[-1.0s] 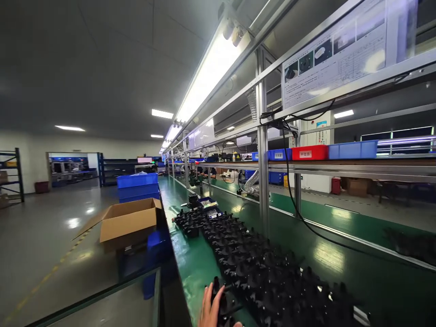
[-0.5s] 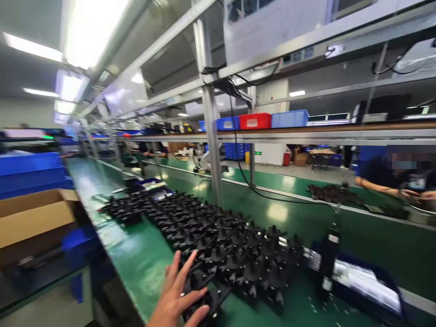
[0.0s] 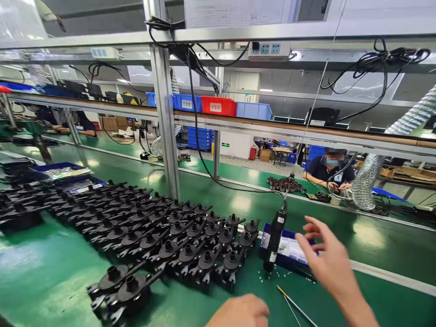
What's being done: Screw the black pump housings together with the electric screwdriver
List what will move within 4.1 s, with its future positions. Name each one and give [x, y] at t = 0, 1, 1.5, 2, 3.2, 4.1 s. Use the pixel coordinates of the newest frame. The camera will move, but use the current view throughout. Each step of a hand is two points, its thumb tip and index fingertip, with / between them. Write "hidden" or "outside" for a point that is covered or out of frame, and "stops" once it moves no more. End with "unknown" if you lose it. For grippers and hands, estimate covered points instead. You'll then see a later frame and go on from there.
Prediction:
black electric screwdriver: [275, 238] [292, 264] [291, 264] [290, 263] [298, 271] [302, 291]
left hand: outside/[270, 325] [283, 254]/[282, 248] [288, 251]/[288, 245] [286, 249]/[285, 243] [264, 302]/[263, 315] outside
right hand: [300, 234]/[304, 221] [289, 266]/[283, 235] [290, 268]/[282, 237] [290, 267]/[282, 234] [291, 273]/[293, 267] [294, 298]/[291, 280]

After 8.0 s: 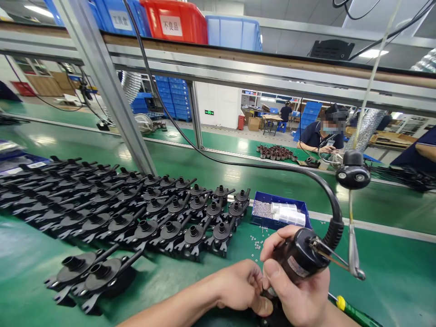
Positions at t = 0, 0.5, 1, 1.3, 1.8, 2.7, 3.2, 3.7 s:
black electric screwdriver: [294, 263] [294, 262] [303, 239] [331, 247] [313, 246] [305, 254] [305, 255] [304, 260]
black pump housing: hidden hidden [284, 296] [284, 296] [284, 296] [283, 301] [285, 303] [289, 308]
right hand: [268, 259]/[278, 237] [266, 261]/[275, 240] [277, 234]/[288, 217] [304, 231]/[317, 218] [289, 231]/[297, 218] [281, 240]/[288, 228] [280, 239]/[286, 242] [279, 242]/[288, 247]

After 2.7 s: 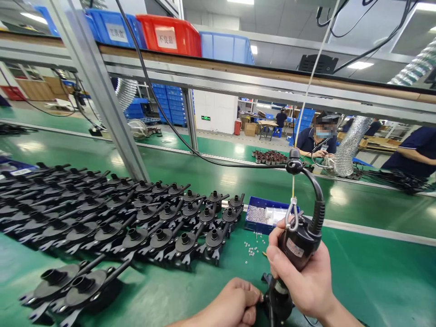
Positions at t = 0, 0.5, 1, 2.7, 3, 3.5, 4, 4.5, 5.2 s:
black electric screwdriver: [293, 258] [292, 259] [292, 264] [286, 264] [297, 260] [296, 260] [288, 252] [297, 262] [297, 263]
black pump housing: [275, 309] [277, 311] [280, 315] hidden [276, 309] [272, 299] [272, 299] [264, 297] [266, 298]
left hand: [264, 300]/[256, 306] [273, 314]/[261, 309] [280, 314]/[271, 309] unknown
right hand: [270, 244]/[276, 232] [268, 244]/[275, 247] [267, 246]/[277, 252] [264, 254]/[264, 241] [276, 255]/[278, 241] [275, 249]/[278, 242] [270, 243]/[270, 234] [276, 254]/[279, 247] [273, 256]/[278, 245]

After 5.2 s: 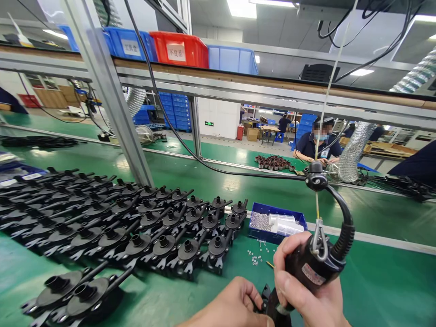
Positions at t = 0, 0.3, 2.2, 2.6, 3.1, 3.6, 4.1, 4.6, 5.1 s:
black electric screwdriver: [305, 275] [308, 270] [299, 269] [312, 265] [305, 265] [302, 264] [297, 259] [291, 255] [300, 256]
black pump housing: [272, 312] [277, 313] [274, 307] [274, 307] [274, 307] [276, 311] [275, 313] [273, 307] [268, 293]
left hand: outside/[258, 313] outside/[262, 314] [239, 279]/[250, 268] [263, 292]/[256, 299] [258, 299]/[258, 295] [279, 310]/[262, 294] [278, 308]/[263, 295] [282, 323]/[272, 271] [283, 325]/[286, 260]
right hand: [280, 267]/[284, 256] [283, 261]/[288, 254] [272, 259]/[277, 253] [289, 244]/[295, 241] [286, 246]/[294, 242] [282, 245]/[289, 241] [278, 245]/[282, 242] [269, 245]/[273, 242] [287, 241]/[292, 236]

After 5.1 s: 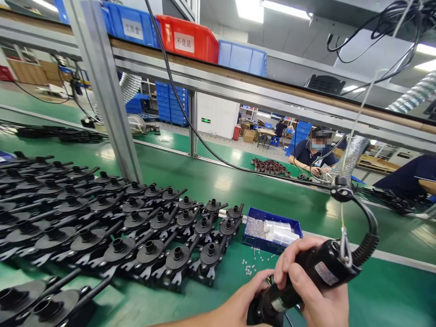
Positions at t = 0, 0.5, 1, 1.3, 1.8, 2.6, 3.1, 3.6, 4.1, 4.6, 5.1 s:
black electric screwdriver: [308, 277] [295, 280] [299, 294] [298, 286] [307, 286] [310, 259] [310, 261] [326, 274] [310, 274] [311, 275] [323, 275]
black pump housing: [264, 311] [261, 314] [263, 315] [264, 320] [262, 315] [264, 298] [266, 301] [263, 293] [262, 293] [262, 295] [274, 321]
left hand: outside/[282, 273] outside/[288, 274] outside/[287, 277] outside/[281, 270] outside/[281, 274] [273, 322]/[263, 264] [272, 324]/[264, 265] [269, 308]/[262, 259] [272, 303]/[264, 261] [272, 308]/[263, 264] outside/[270, 280]
right hand: [294, 259]/[298, 252] [271, 273]/[275, 263] [269, 284]/[278, 280] [271, 271]/[273, 269] [287, 271]/[292, 266] [289, 253]/[290, 254] [289, 251]/[290, 255] [305, 263]/[310, 259] [283, 277]/[288, 276] [285, 270]/[289, 272] [305, 257]/[312, 257]

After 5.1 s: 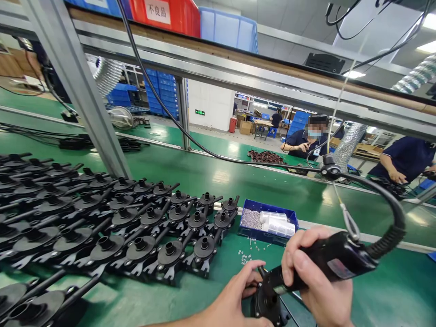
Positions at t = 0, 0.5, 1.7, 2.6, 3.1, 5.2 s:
black electric screwdriver: [317, 265] [296, 260] [290, 253] [285, 230] [284, 228] [280, 226]
black pump housing: [270, 307] [265, 306] [268, 307] [257, 292] [252, 292] [216, 279]
left hand: outside/[267, 268] outside/[271, 269] outside/[272, 274] [265, 307]/[243, 255] [244, 298]/[254, 268] [215, 282]/[217, 278]
right hand: [298, 248]/[306, 247] [268, 248]/[276, 249] [267, 237]/[271, 241] [273, 223]/[276, 215] [278, 226]/[278, 207] [296, 222]/[294, 209]

